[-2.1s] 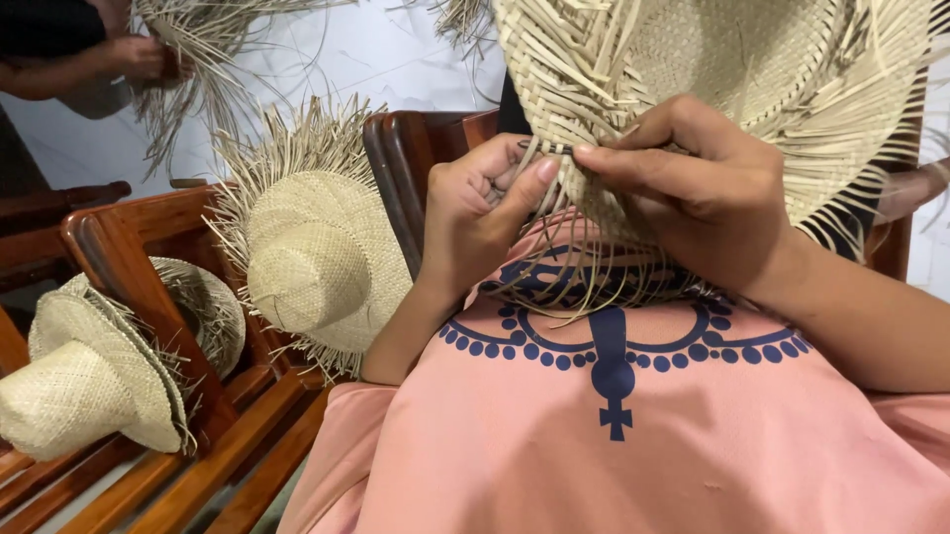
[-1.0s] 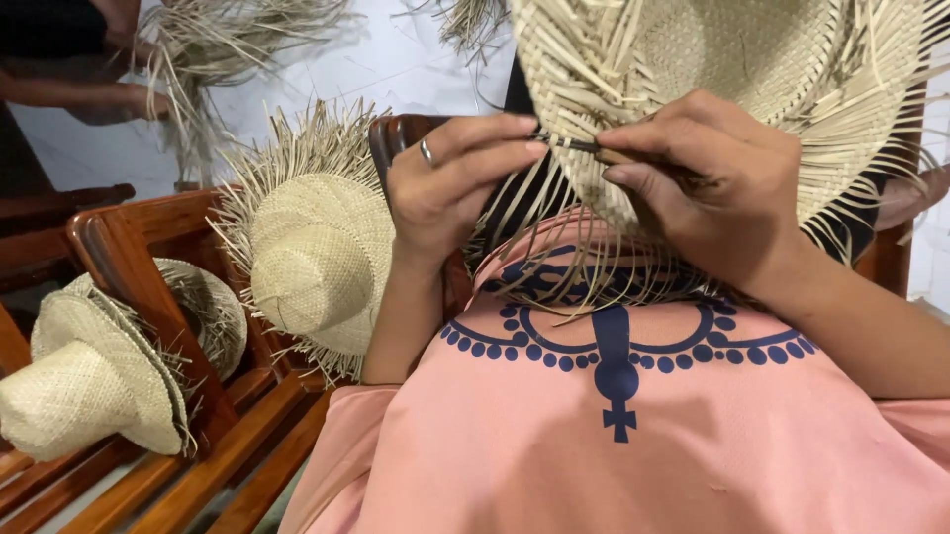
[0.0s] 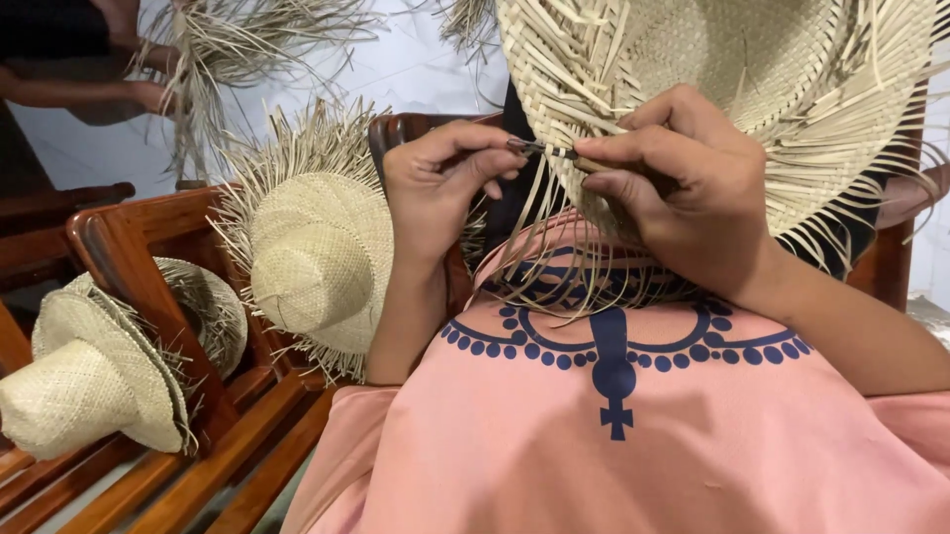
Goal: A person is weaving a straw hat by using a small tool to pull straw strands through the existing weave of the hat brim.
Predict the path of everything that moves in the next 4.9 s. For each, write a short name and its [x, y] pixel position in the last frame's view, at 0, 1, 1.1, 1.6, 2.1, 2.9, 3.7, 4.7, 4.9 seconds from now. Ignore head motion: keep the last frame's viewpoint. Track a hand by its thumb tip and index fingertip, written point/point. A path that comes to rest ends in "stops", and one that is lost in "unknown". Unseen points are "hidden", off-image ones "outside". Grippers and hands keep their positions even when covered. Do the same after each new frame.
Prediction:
unfinished woven straw hat: [712, 71] [712, 73] [712, 77] [716, 85] [719, 93] [722, 95] stops
wooden-handled wire loop tool: [589, 157] [592, 151] [592, 151] [607, 161] [660, 186] [717, 206] [733, 73] [720, 117] [724, 113]
left hand: [513, 155]/[510, 140] [479, 158]/[483, 164] [500, 184]/[528, 169] [563, 161]/[579, 160] [566, 164]/[585, 157] [565, 165]/[577, 166] [569, 178]/[579, 170] stops
right hand: [580, 171]/[588, 140] [585, 164]/[588, 141] [587, 164]/[588, 136] [682, 203]/[604, 159] [745, 242]/[643, 182] [722, 222]/[688, 185] [637, 82]/[657, 81] [625, 142]/[668, 144] [625, 137]/[662, 142]

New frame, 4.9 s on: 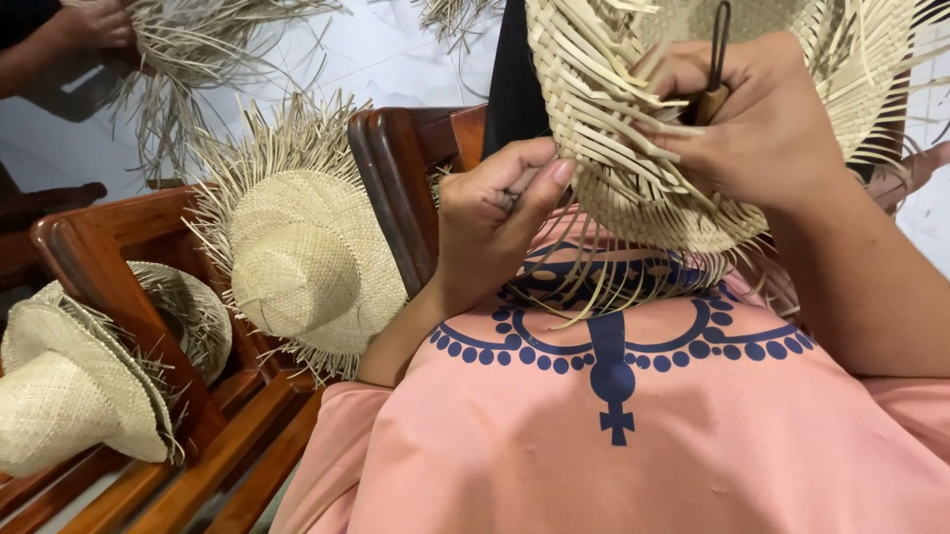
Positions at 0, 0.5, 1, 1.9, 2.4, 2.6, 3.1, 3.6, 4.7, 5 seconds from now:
wooden-handled wire loop tool: [712, 98] [698, 90] [705, 87] [690, 112] [672, 160] [671, 158] [672, 157] [670, 152] [641, 151] [632, 148]
left hand: [564, 170]/[573, 162] [576, 174]/[570, 188] [549, 160]/[566, 175] [541, 154]/[555, 173] [555, 154]/[565, 170] [563, 154]/[574, 170] [569, 151]/[578, 163] [564, 152]/[576, 161] [559, 149]/[566, 157] [549, 147]/[566, 154]
right hand: [612, 124]/[650, 129] [598, 114]/[632, 104] [604, 116]/[627, 103] [623, 152]/[640, 98] [695, 156]/[657, 162] [683, 166]/[646, 164] [678, 171]/[649, 158] [651, 170]/[656, 148] [642, 164]/[615, 146] [632, 163]/[620, 145]

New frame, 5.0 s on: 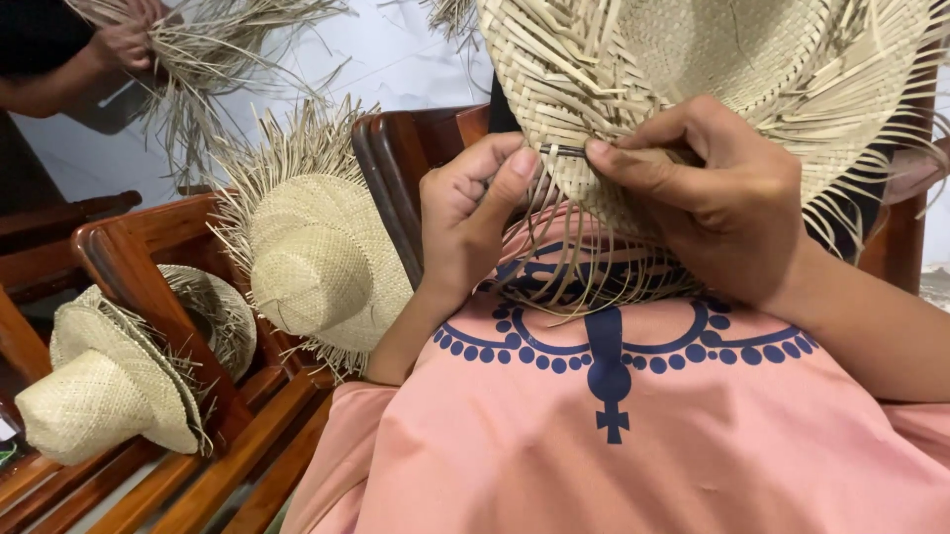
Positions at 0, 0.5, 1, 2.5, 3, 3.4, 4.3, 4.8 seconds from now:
unfinished woven straw hat: [698, 73] [689, 71] [681, 73] [686, 71] [677, 74] [685, 75] [670, 76] [682, 74]
left hand: [526, 156]/[547, 161] [526, 159]/[540, 178] [521, 144]/[476, 208] [528, 169]/[523, 200] [507, 182]/[500, 217] [528, 173]/[527, 197] [519, 150]/[511, 180] [532, 160]/[529, 170]
right hand: [614, 169]/[598, 152] [592, 168]/[584, 150] [595, 167]/[582, 159] [599, 169]/[595, 154] [604, 167]/[614, 168] [606, 174]/[608, 157] [587, 163]/[586, 154] [604, 171]/[600, 157]

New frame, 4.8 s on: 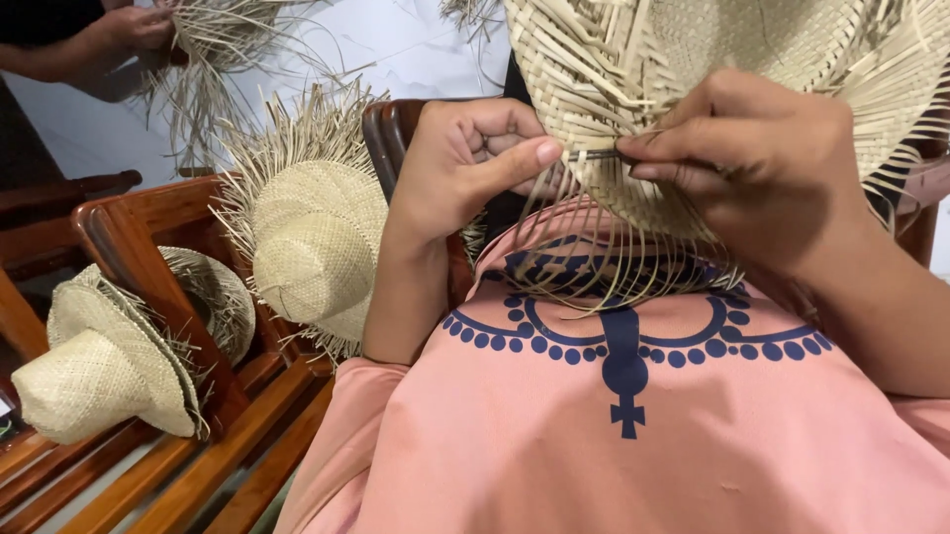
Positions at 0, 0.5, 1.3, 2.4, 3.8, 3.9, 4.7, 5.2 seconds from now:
unfinished woven straw hat: [723, 65] [721, 69] [708, 64] [734, 55] [716, 62] [712, 62] [713, 48] [732, 43]
wooden-handled wire loop tool: [635, 153] [636, 157] [594, 150] [620, 142] [611, 147] [605, 144] [591, 131] [606, 144]
left hand: [560, 150]/[555, 161] [557, 164]/[552, 163] [555, 159]/[550, 163] [534, 154]/[536, 148] [530, 119]/[531, 124] [519, 112]/[524, 122] [503, 136]/[528, 129] [550, 137]/[566, 166]
right hand: [631, 164]/[629, 149] [633, 168]/[631, 153] [606, 149]/[585, 143] [610, 148]/[624, 131] [610, 147]/[613, 131] [603, 151]/[609, 131] [585, 141]/[595, 121] [609, 154]/[614, 132]

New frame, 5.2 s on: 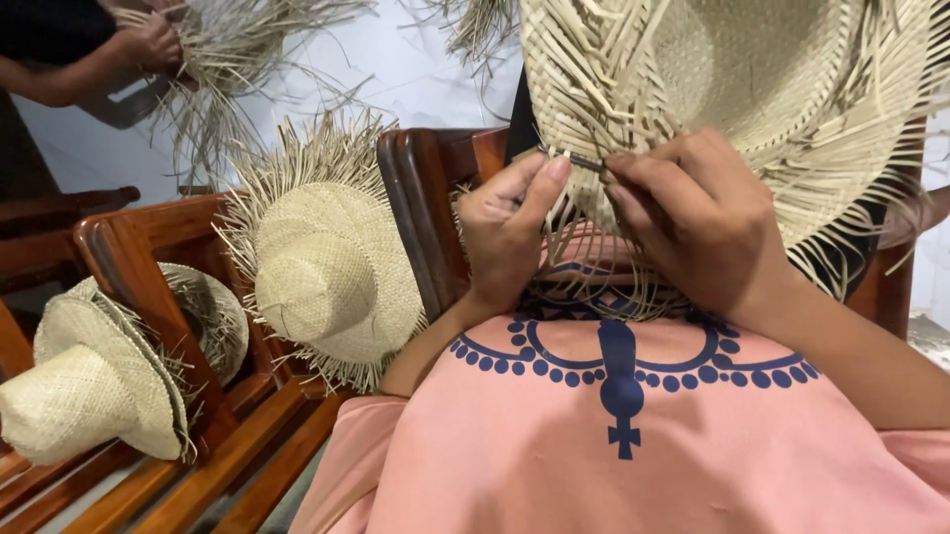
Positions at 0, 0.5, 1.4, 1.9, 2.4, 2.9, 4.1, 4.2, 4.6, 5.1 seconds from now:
unfinished woven straw hat: [724, 86] [731, 85] [736, 98] [737, 100] [730, 104] [737, 104] stops
wooden-handled wire loop tool: [612, 171] [635, 183] [722, 208] [740, 220] [808, 154] [694, 184] [728, 180] [699, 191] [695, 188] [687, 189]
left hand: [561, 163]/[575, 190] [570, 171]/[584, 179] [581, 168]/[596, 177] [568, 160]/[579, 162] [584, 166]/[566, 206] [571, 184]/[580, 198] [596, 184]/[590, 203] [606, 186]/[605, 190] [608, 178]/[588, 212] [611, 181]/[575, 225]
right hand: [614, 180]/[619, 160] [699, 239]/[620, 175] [788, 229]/[699, 184] [806, 237]/[699, 195] [766, 166]/[752, 147] [610, 192]/[655, 166] [735, 196]/[704, 124] [721, 197]/[692, 174] [700, 226]/[699, 182] [708, 208]/[691, 190]

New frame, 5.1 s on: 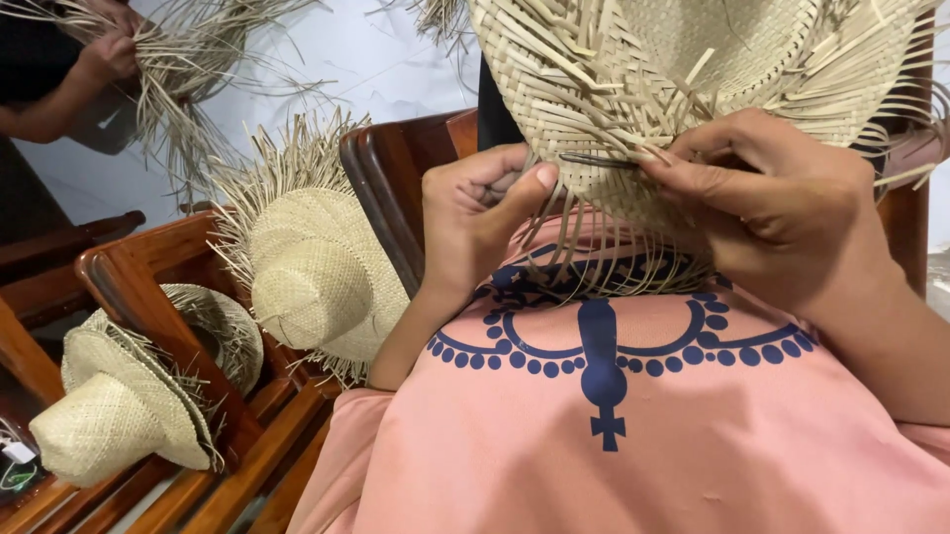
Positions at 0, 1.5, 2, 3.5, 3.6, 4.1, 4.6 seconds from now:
wooden-handled wire loop tool: [641, 166] [621, 163] [612, 157] [585, 161] stops
left hand: [551, 169]/[520, 220] [546, 169]/[510, 225] [546, 174]/[519, 222] [469, 227]/[486, 252] [478, 193]/[497, 206] [505, 169]/[499, 154] [490, 169]/[489, 175]
right hand: [668, 183]/[643, 167] [642, 194]/[630, 164] [625, 182]/[627, 149] [597, 164]/[602, 148] stops

